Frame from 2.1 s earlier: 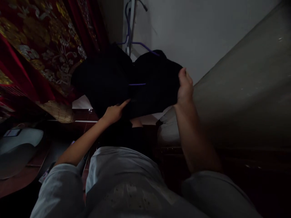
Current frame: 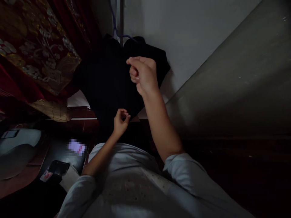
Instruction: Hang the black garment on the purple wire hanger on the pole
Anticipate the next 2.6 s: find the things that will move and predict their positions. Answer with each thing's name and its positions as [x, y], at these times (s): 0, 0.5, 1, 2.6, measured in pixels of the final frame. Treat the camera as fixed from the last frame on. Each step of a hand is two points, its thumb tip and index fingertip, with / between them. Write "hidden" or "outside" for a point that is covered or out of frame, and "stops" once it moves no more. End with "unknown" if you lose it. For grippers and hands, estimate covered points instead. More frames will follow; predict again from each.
black garment: [118, 82] [125, 83] [123, 84] [120, 95]
purple wire hanger: [119, 40] [119, 40] [119, 40] [123, 47]
left hand: [131, 115]/[126, 111] [125, 65]/[124, 63] unknown
right hand: [127, 50]/[128, 63] [127, 62]/[131, 69] [129, 102]/[131, 106] [132, 68]/[137, 72]

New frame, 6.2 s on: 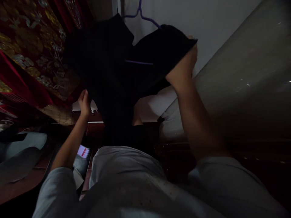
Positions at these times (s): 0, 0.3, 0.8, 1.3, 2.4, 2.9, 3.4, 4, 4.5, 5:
black garment: [123, 67] [119, 80] [122, 88] [126, 88] [122, 85] [129, 92] [124, 83] [130, 81] [133, 94] [134, 117]
purple wire hanger: [140, 27] [124, 48] [127, 52] stops
left hand: [85, 90]/[90, 92] [89, 97]/[82, 94] [103, 109]/[102, 110] [124, 124]/[123, 119] [126, 106]/[126, 102] [132, 69]/[130, 70] [81, 97]/[86, 100] [71, 81]/[78, 82] [104, 103]/[107, 104] [129, 107]/[129, 109]
right hand: [163, 53]/[167, 51] [153, 70]/[160, 44] [121, 108]/[123, 105] [120, 117]/[126, 124] [131, 55]/[126, 74] [130, 65]/[128, 80] [130, 104]/[129, 111] [141, 103]/[142, 111] [145, 102]/[145, 108] [146, 100]/[141, 104]

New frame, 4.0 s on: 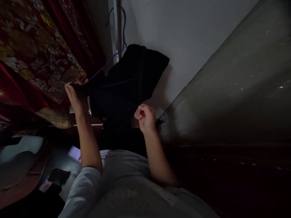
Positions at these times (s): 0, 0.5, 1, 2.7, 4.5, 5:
black garment: [127, 85] [130, 97] [131, 121] [126, 107] [140, 89] [95, 127]
purple wire hanger: [120, 56] [120, 56] [120, 56] [135, 57] [128, 32] [77, 98]
left hand: [68, 84]/[74, 85] [102, 106]/[104, 107] [125, 111]/[126, 113] [90, 101]/[88, 101] [96, 45]/[103, 45] [79, 104]/[84, 101]
right hand: [138, 107]/[140, 115] [143, 105]/[143, 111] [144, 104]/[139, 107] [147, 78]/[155, 82] [170, 77]/[167, 83] [125, 100]/[123, 93]

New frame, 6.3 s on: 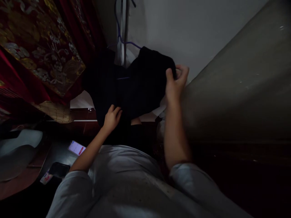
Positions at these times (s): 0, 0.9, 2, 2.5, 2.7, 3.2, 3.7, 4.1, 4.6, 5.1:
black garment: [127, 88] [126, 86] [121, 91] [121, 84] [130, 89] [128, 114] [136, 109] [124, 103] [126, 95] [126, 99]
purple wire hanger: [124, 50] [121, 50] [121, 50] [121, 50] [121, 50] [121, 50] [121, 50] [121, 50] [132, 50] [133, 51]
left hand: [121, 111]/[122, 109] [124, 115]/[118, 107] [127, 63]/[123, 67] unknown
right hand: [169, 72]/[174, 71] [124, 102]/[126, 108] [124, 60]/[127, 72] [126, 87]/[129, 94] [136, 99]/[137, 105] [129, 106]/[129, 100] [141, 81]/[141, 79] [135, 69]/[137, 74] [145, 67]/[153, 72] [145, 70]/[155, 74]

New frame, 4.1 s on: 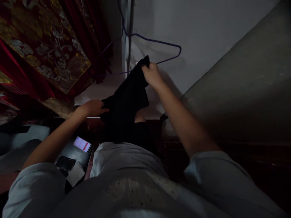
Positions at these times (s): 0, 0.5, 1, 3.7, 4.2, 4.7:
black garment: [127, 100] [130, 91] [129, 95] [140, 71] [113, 118] [112, 127]
purple wire hanger: [131, 48] [135, 43] [136, 44] [117, 24] [93, 75] [117, 90]
left hand: [110, 111]/[102, 112] [101, 86]/[96, 92] [101, 88]/[96, 93] [106, 31]/[104, 28] [109, 72]/[115, 78] [141, 90]/[146, 79]
right hand: [139, 63]/[142, 69] [151, 61]/[159, 66] [150, 65]/[161, 68] unknown

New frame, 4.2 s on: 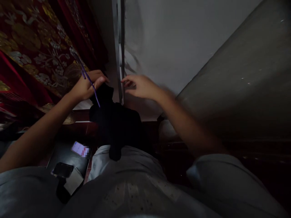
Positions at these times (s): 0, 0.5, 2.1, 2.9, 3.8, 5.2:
black garment: [109, 121] [108, 130] [122, 90] [127, 84] [114, 82] [130, 100]
purple wire hanger: [89, 81] [113, 94] [125, 50] stops
left hand: [104, 78]/[110, 84] [134, 94]/[139, 84] [98, 108]/[86, 105] [126, 119]/[123, 116] [123, 104]/[123, 97] [106, 102]/[106, 107]

